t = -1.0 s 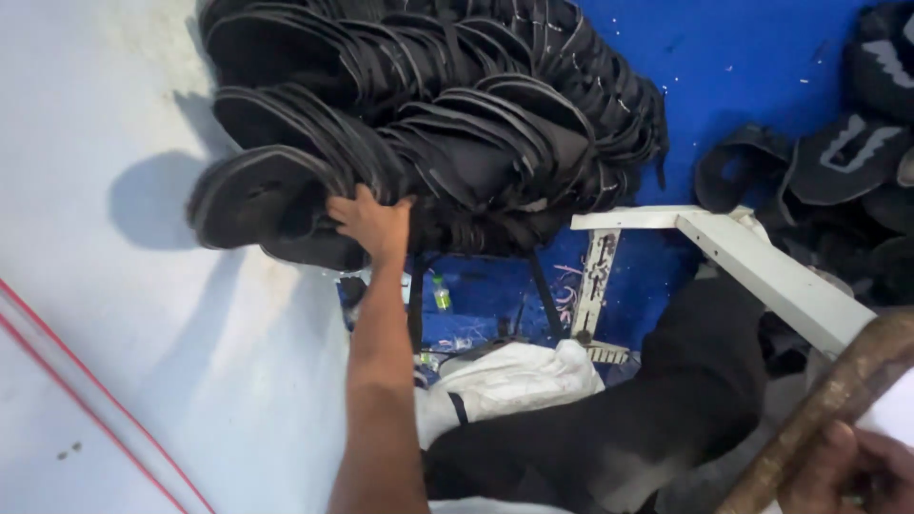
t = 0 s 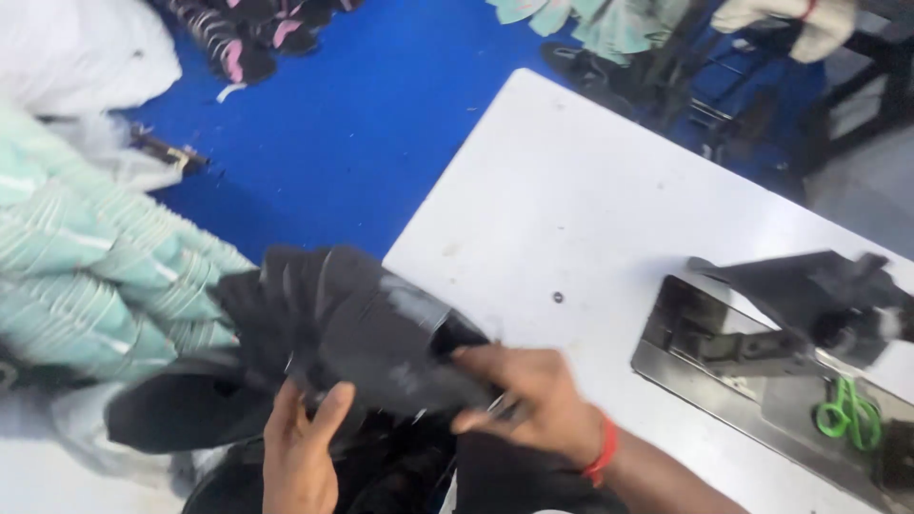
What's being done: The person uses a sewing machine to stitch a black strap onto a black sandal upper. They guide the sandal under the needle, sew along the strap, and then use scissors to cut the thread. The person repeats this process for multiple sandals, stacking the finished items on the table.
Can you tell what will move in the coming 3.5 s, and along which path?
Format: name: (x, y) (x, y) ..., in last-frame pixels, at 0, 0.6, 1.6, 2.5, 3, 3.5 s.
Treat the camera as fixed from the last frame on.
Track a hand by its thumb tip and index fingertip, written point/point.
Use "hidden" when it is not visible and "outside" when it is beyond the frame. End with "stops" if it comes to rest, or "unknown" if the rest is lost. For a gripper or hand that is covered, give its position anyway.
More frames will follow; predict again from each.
stack of black sandal uppers: (321, 350) (450, 267) (457, 313) (459, 281) (468, 272) (457, 196)
small thread snips: (503, 407) hidden (563, 276) (551, 214) (546, 186) (521, 373)
left hand: (342, 415)/(331, 376) (435, 287)/(404, 262) (486, 302)/(470, 284) (501, 278)/(467, 252) (513, 256)/(480, 234) (492, 180)/(470, 166)
right hand: (467, 426)/(463, 355) (608, 210)/(605, 248) (533, 280)/(547, 269) (553, 171)/(567, 159) (534, 173)/(539, 174) (534, 382)/(518, 361)

